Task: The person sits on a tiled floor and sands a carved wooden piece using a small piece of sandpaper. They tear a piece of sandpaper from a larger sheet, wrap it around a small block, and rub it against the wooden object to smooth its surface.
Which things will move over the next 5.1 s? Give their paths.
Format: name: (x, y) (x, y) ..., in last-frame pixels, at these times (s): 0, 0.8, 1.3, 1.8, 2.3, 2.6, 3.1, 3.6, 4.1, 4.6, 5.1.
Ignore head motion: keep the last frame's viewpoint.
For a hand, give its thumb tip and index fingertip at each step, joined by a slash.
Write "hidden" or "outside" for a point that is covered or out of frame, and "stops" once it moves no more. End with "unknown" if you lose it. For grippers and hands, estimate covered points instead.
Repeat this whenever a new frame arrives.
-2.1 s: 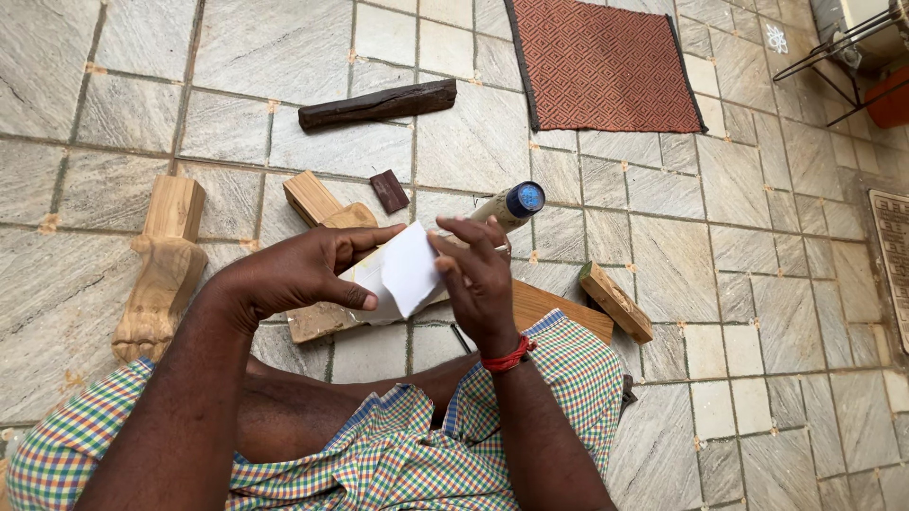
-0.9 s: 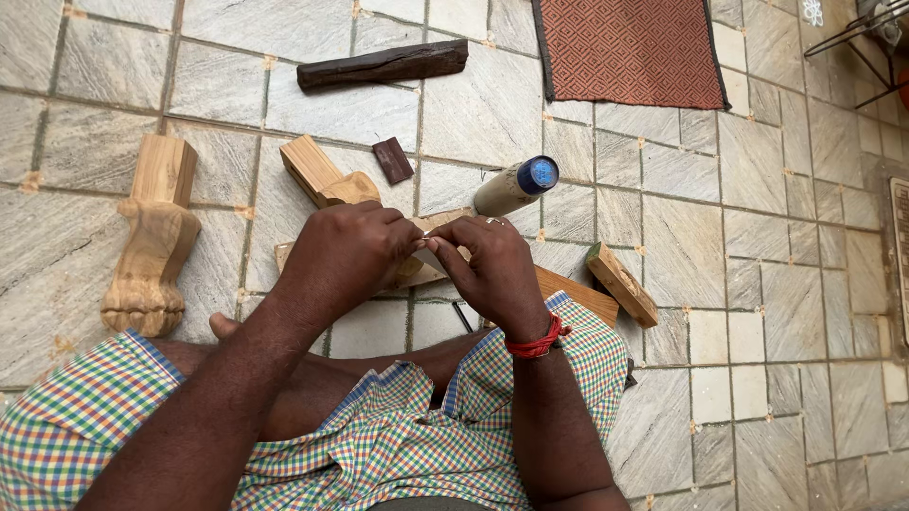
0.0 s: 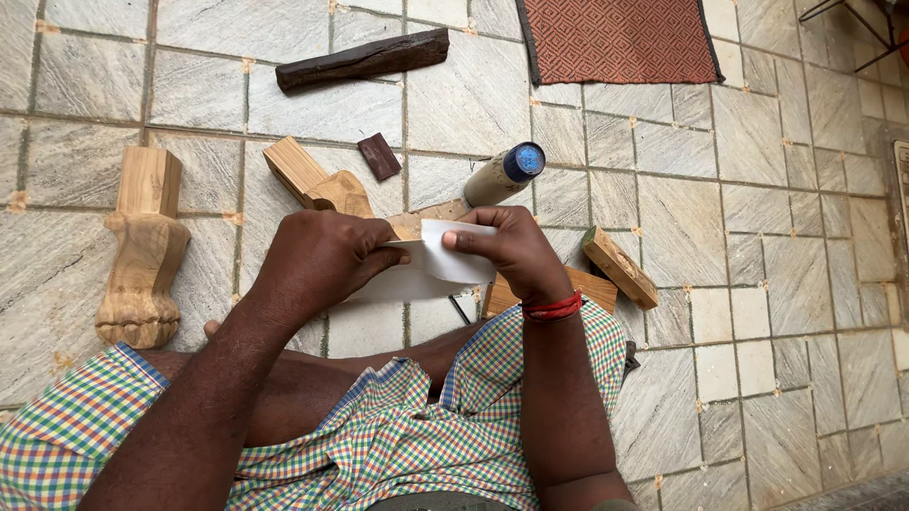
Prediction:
large white paper sheet: (393, 278) (249, 137) (203, 162) (245, 238) stops
small white paper piece: (454, 250) (489, 195) (370, 236) (386, 251) (386, 254) (386, 253) (388, 259) (388, 257) (409, 287) (387, 263) (394, 263)
carved wooden furniture leg: (332, 192) (332, 192) (332, 192) (312, 182) (324, 192) (296, 223) (310, 283) (319, 284) (325, 288) stops
left hand: (399, 262)/(382, 254) (211, 140)/(211, 145) (268, 188)/(275, 157) (371, 244)/(374, 232) (340, 265)/(387, 224) (338, 239)/(384, 211) (336, 297)/(363, 242) (393, 331)/(374, 276) (398, 290)/(390, 281) (403, 329)/(378, 278) (396, 312)/(376, 273)
right hand: (448, 239)/(449, 239) (505, 190)/(508, 176) (400, 250)/(385, 235) (393, 281)/(390, 263) (381, 280)/(408, 267) (398, 281)/(411, 262) (410, 283)/(407, 266) (412, 259)/(412, 218) (422, 270)/(430, 234) (399, 244)/(394, 231) (402, 244)/(408, 233)

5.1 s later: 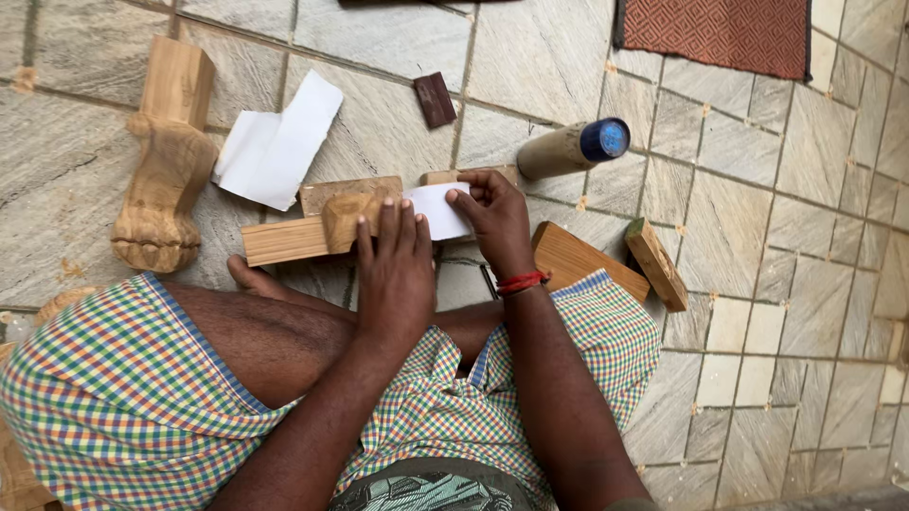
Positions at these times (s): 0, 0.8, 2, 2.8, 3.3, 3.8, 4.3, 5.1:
small white paper piece: (438, 212) (440, 209) (431, 211) (419, 209) (426, 212) (434, 212) (429, 207) (439, 215)
small dark brown sandpaper piece: (435, 99) (435, 99) (435, 99) (423, 88) (418, 174) (400, 186) (411, 178) (403, 160)
left hand: (429, 263)/(417, 218) (417, 247)/(420, 222) (445, 265)/(447, 211) (431, 250)/(440, 208) (440, 255)/(447, 209) (457, 258)/(458, 212) (460, 258)/(458, 213) (461, 257)/(462, 220)
right hand: (450, 193)/(457, 181) (455, 193)/(458, 178) (459, 197)/(458, 194) (419, 109)/(432, 95) (410, 184)/(436, 192) (403, 195)/(408, 186) (411, 181)/(429, 171) (389, 167)/(410, 157)

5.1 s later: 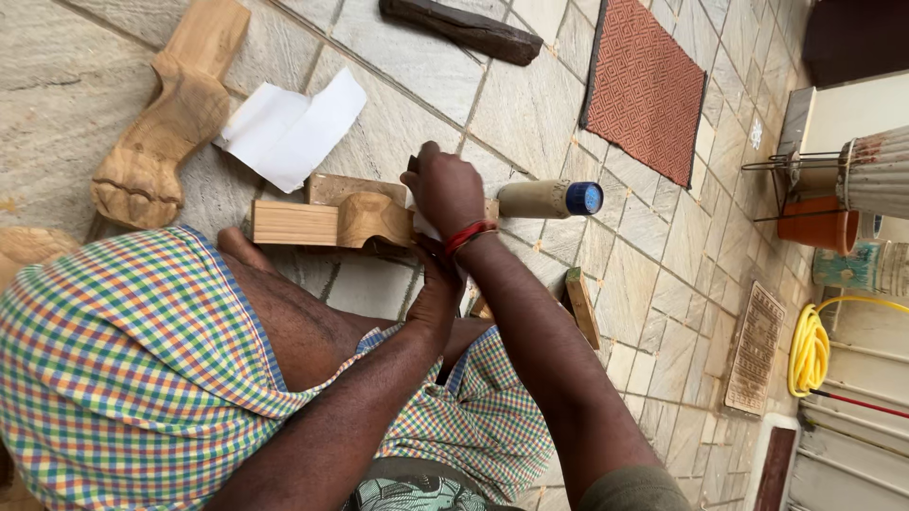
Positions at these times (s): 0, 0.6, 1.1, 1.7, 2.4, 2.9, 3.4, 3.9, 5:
small dark brown sandpaper piece: (413, 166) (418, 166) (427, 148) (434, 180) (430, 163) (444, 160) (439, 177) (442, 189) (441, 180)
left hand: (437, 267)/(446, 234) (429, 257)/(444, 224) (433, 262)/(449, 226) (435, 260)/(440, 231) (432, 262)/(443, 227) (426, 258)/(444, 223) (427, 258)/(443, 222) (428, 254)/(440, 218) (438, 253)/(458, 218)
right hand: (400, 169)/(420, 165) (407, 180)/(427, 176) (414, 168)/(434, 167) (422, 188)/(443, 180) (414, 170)/(433, 166) (426, 173)/(442, 179) (422, 183)/(439, 183) (427, 186)/(449, 184) (433, 156)/(446, 173)

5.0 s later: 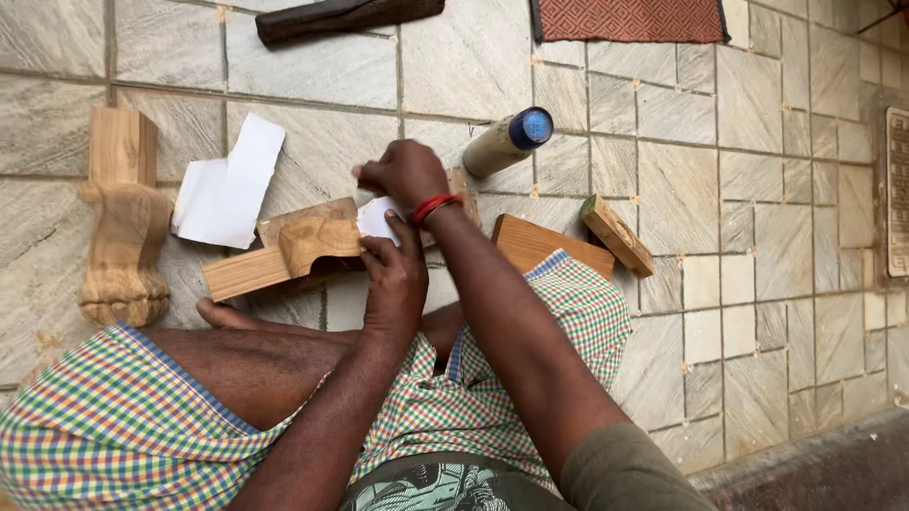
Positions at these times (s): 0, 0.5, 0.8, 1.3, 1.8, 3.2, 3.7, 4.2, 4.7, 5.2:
small dark brown sandpaper piece: (368, 182) (414, 187) (389, 183) (384, 187) (387, 191) (410, 183) (401, 190) (388, 189) (425, 197) (434, 188)
left hand: (396, 251)/(398, 211) (399, 256)/(409, 215) (404, 256)/(410, 216) (402, 260)/(411, 218) (407, 265)/(411, 220) (396, 259)/(406, 221) (398, 264)/(407, 222) (402, 262)/(403, 224) (412, 267)/(413, 219) (417, 274)/(413, 219)
right hand: (355, 162)/(381, 170) (407, 156)/(417, 174) (387, 173)/(407, 193) (392, 178)/(412, 191) (397, 179)/(415, 193) (415, 170)/(427, 188) (412, 176)/(420, 189) (407, 177)/(422, 187) (442, 184)/(450, 172) (422, 209)/(423, 211)

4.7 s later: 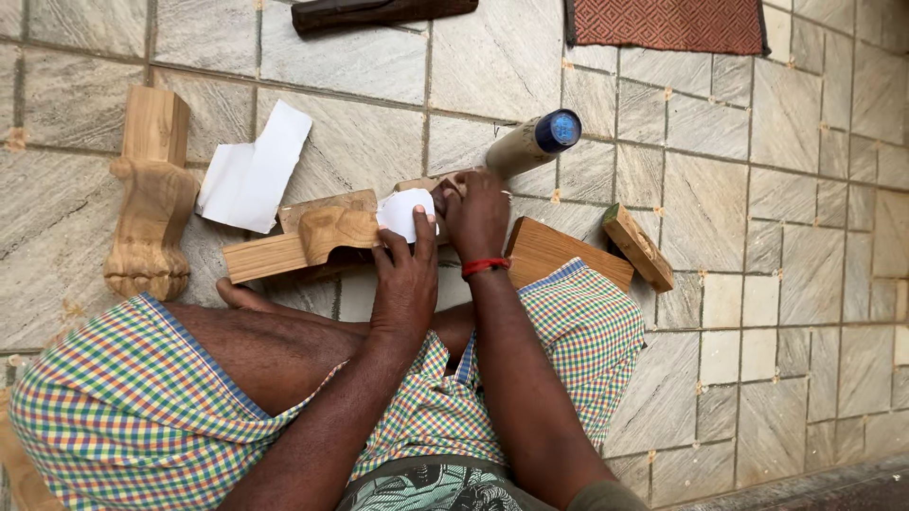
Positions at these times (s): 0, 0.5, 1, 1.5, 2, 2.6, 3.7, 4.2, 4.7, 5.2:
small dark brown sandpaper piece: (442, 196) (451, 187) (451, 187) (451, 187) (451, 187) (451, 187) (456, 194) (461, 195) (384, 176) (391, 159)
left hand: (421, 264)/(426, 216) (426, 272)/(425, 216) (426, 271)/(427, 216) (423, 266)/(414, 218) (413, 268)/(403, 221) (402, 257)/(404, 240) (419, 259)/(414, 216) (420, 260)/(415, 216) (427, 261)/(419, 222) (424, 262)/(422, 221)
right hand: (457, 184)/(466, 172) (435, 207)/(437, 209) (435, 204)/(438, 207) (436, 204)/(438, 208) (435, 201)/(438, 207) (435, 207)/(445, 211) (459, 203)/(483, 184) (451, 208)/(473, 195) (382, 185)/(401, 174) (385, 181)/(405, 172)

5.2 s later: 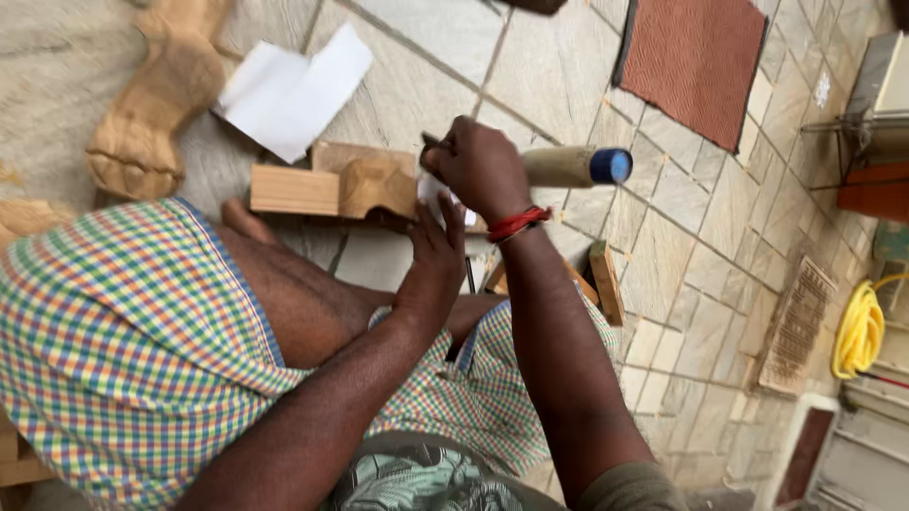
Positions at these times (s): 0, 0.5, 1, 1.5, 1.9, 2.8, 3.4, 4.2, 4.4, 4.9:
small white paper piece: (433, 196) (427, 197) (425, 207) (445, 205) (450, 204) (453, 204) (426, 204) (428, 208) (456, 219) (455, 207)
small dark brown sandpaper piece: (433, 143) (430, 157) (425, 161) (491, 178) (473, 173) (509, 191) hidden hidden hidden hidden
right hand: (425, 164)/(444, 160) (430, 173)/(449, 167) (429, 161)/(447, 156) (484, 191)/(478, 179) (455, 232)/(465, 173) (490, 207)/(487, 168) (427, 172)/(440, 166) (437, 165)/(439, 160) (424, 145)/(432, 144) (428, 155)/(438, 150)

